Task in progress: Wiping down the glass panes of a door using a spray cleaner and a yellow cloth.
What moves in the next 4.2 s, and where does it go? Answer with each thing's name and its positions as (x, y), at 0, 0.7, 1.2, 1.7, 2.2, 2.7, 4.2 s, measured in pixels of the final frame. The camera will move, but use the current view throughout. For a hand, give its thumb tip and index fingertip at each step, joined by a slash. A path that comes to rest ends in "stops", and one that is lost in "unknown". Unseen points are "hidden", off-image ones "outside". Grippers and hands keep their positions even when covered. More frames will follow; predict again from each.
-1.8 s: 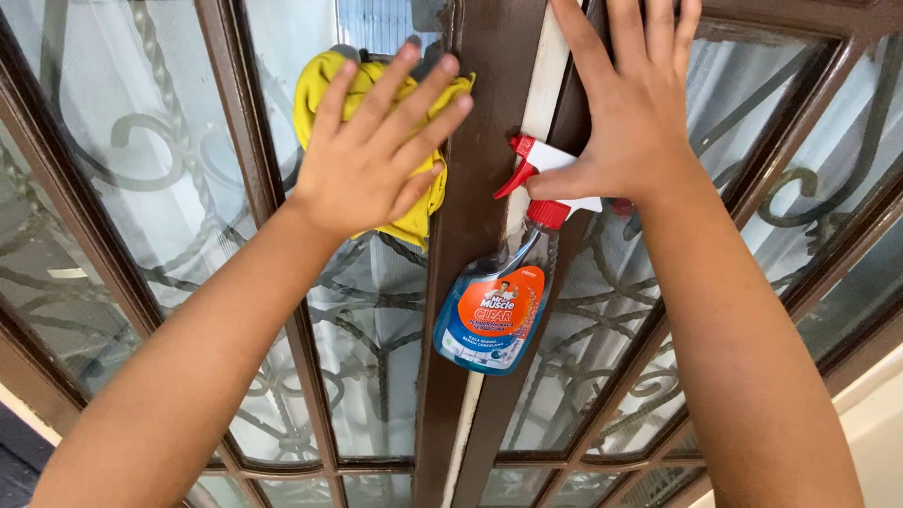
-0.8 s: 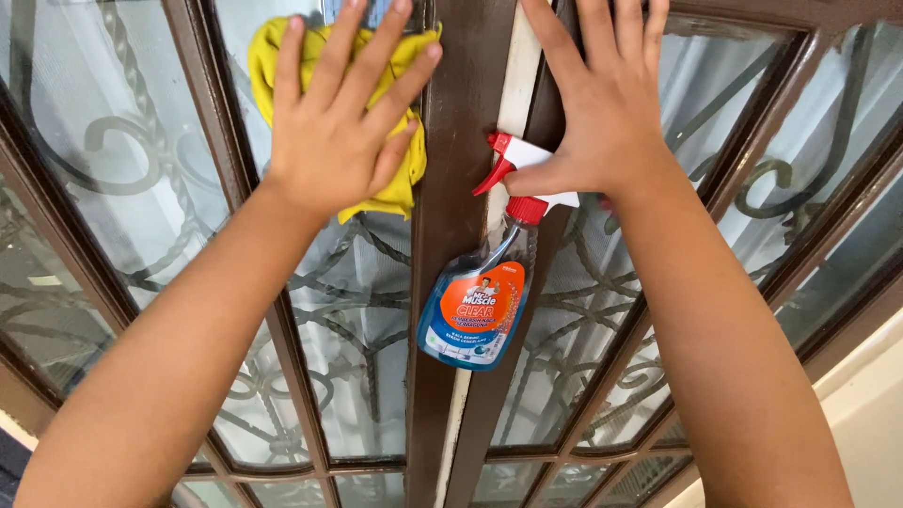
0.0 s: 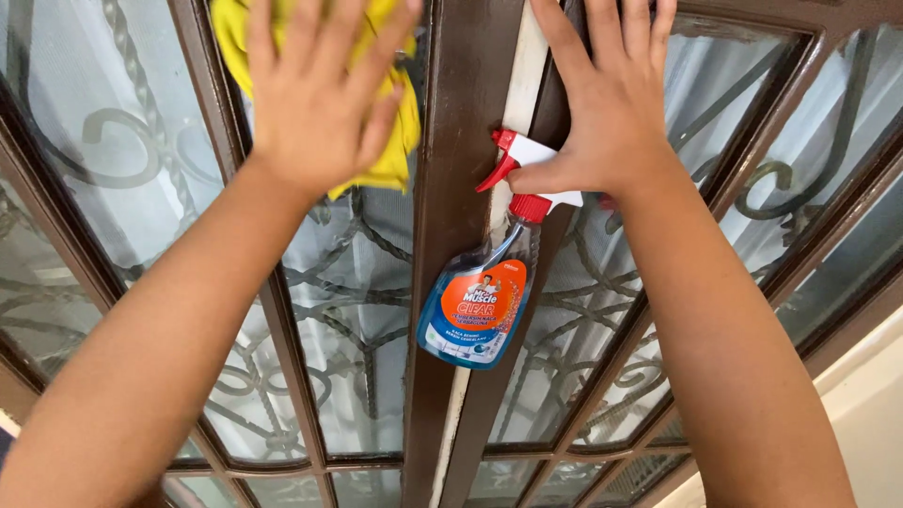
yellow cloth: (322, 78) (328, 76) (356, 129) (356, 118) (333, 130) (328, 92) (330, 75)
left hand: (382, 95)/(399, 13) (402, 86)/outside (409, 152)/(431, 79) (407, 120)/(447, 78) (390, 179)/(408, 104) (368, 98)/(361, 30) (370, 98)/(365, 46)

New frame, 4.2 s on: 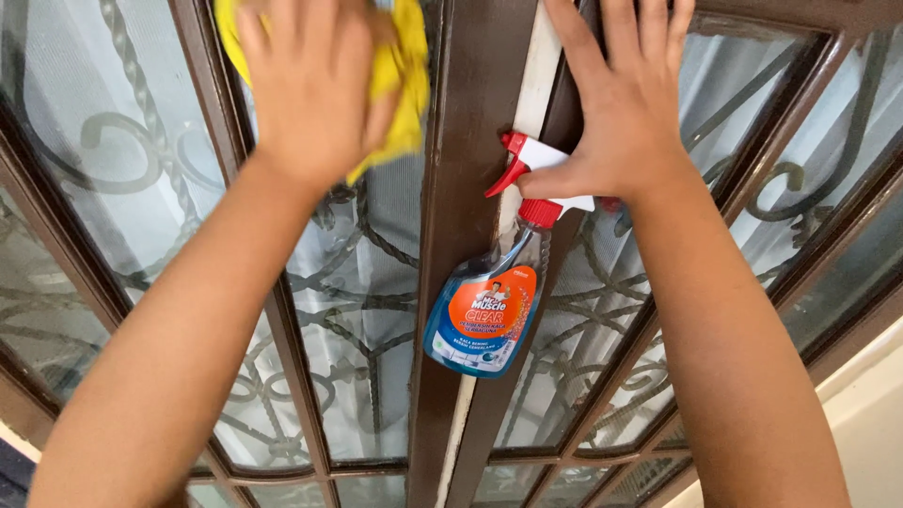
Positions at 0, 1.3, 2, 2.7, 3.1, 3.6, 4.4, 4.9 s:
yellow cloth: (333, 71) (365, 97) (355, 117) (331, 144) (340, 163) (350, 142) (330, 147) (345, 147)
spray bottle of blue glass cleaner: (495, 275) (497, 272) (494, 270) (493, 270) (494, 271) (494, 270) (394, 361) (351, 358)
left hand: (374, 95)/(369, 41) (401, 123)/(401, 78) (432, 166)/(400, 81) (365, 172)/(389, 117) (365, 203)/(386, 144) (380, 182)/(400, 109) (410, 268)/(379, 96) (398, 277)/(388, 116)
right hand: (531, 175)/(549, 4) (529, 171)/outside (530, 172)/outside (528, 167)/outside (530, 169)/outside (532, 172)/outside (422, 268)/(381, 79) (387, 280)/(284, 107)

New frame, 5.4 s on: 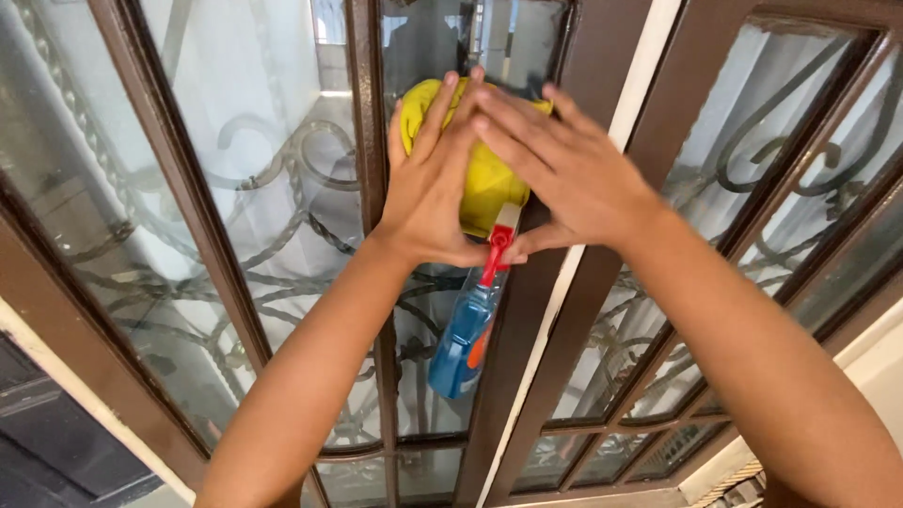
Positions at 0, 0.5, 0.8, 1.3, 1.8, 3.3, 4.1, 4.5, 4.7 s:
yellow cloth: (473, 152) (468, 146) (466, 117) (477, 122) (459, 157) (489, 155) (499, 114) (484, 141) (530, 64)
spray bottle of blue glass cleaner: (471, 317) (468, 305) (329, 252) (338, 227) (309, 239) (328, 244) stops
left hand: (511, 246)/(481, 98) (477, 200)/(399, 25) (379, 137)/outside (338, 105)/outside (343, 134)/outside (344, 131)/outside (347, 127)/outside (358, 129)/outside (364, 133)/outside
right hand: (513, 267)/(482, 118) (472, 229)/(481, 159) (477, 150)/(436, 111) (484, 188)/(435, 132) (454, 220)/(406, 160) (463, 173)/(443, 147) (438, 204)/(445, 103) (466, 174)/(439, 140) (493, 129)/(466, 87)

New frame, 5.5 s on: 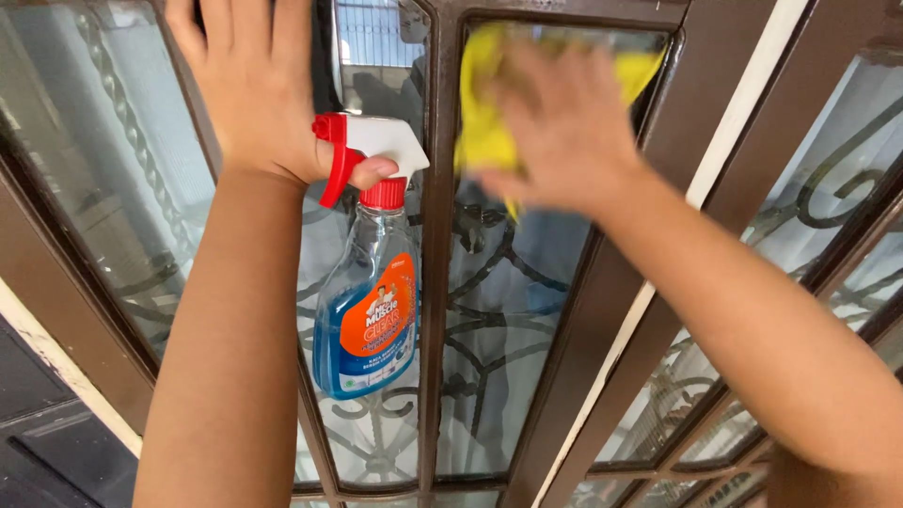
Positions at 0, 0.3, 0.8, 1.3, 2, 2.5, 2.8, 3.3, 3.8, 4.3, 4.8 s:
yellow cloth: (547, 102) (558, 88) (532, 176) (583, 134) (537, 187) (580, 140) (547, 188) (595, 109) (560, 160) (564, 150) (585, 129)
left hand: (409, 168)/outside (410, 171)/outside (410, 169)/outside (405, 168)/(312, 4) (405, 167)/(315, 7) (403, 162)/(315, 7) (404, 159)/outside (408, 170)/outside (415, 171)/outside (414, 171)/outside (400, 162)/(310, 4)
right hand: (487, 177)/(493, 95) (486, 139)/(500, 90) (492, 194)/(483, 175) (559, 187)/(518, 167) (508, 216)/(485, 182) (535, 195)/(516, 154) (524, 214)/(495, 166) (537, 172)/(521, 109) (536, 196)/(503, 152) (547, 184)/(499, 150) (527, 188)/(504, 137)

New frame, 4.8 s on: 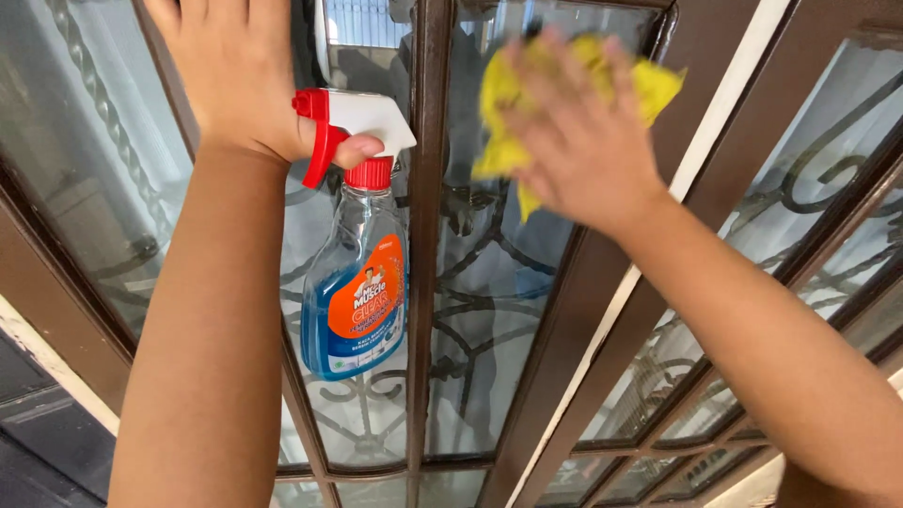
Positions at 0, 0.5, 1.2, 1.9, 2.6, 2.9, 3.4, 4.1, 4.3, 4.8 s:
yellow cloth: (567, 113) (520, 160) (505, 152) (511, 121) (505, 132) (507, 142) (551, 86) (498, 152) (551, 78) (504, 151)
left hand: (380, 147)/outside (396, 152)/outside (402, 155)/outside (396, 153)/outside (389, 151)/outside (392, 152)/outside (387, 156)/outside (389, 146)/outside stops
right hand: (510, 174)/(486, 121) (504, 190)/(475, 156) (503, 176)/(464, 150) (483, 168)/(461, 122) (517, 152)/(450, 134) (529, 159)/(456, 145) (553, 144)/(482, 127) (536, 174)/(461, 175) (530, 145)/(475, 128) (528, 181)/(465, 156)

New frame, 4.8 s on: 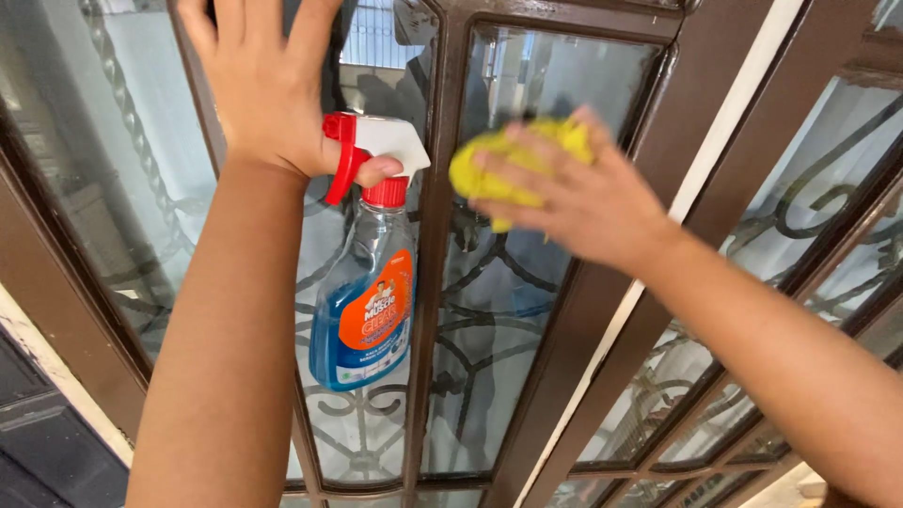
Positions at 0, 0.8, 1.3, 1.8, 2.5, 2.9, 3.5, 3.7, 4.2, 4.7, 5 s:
yellow cloth: (519, 169) (520, 182) (601, 88) (545, 127) (555, 80) (588, 95) (548, 161) (562, 149) (528, 197) (575, 115) (585, 128)
right hand: (541, 199)/(481, 173) (555, 207)/(490, 208) (576, 157)/(521, 116) (549, 163)/(496, 136) (542, 132)/(483, 92) (574, 170)/(503, 137) (577, 204)/(511, 196) (580, 202)/(507, 184) (575, 212)/(510, 195) (571, 179)/(511, 165) (576, 189)/(523, 174)

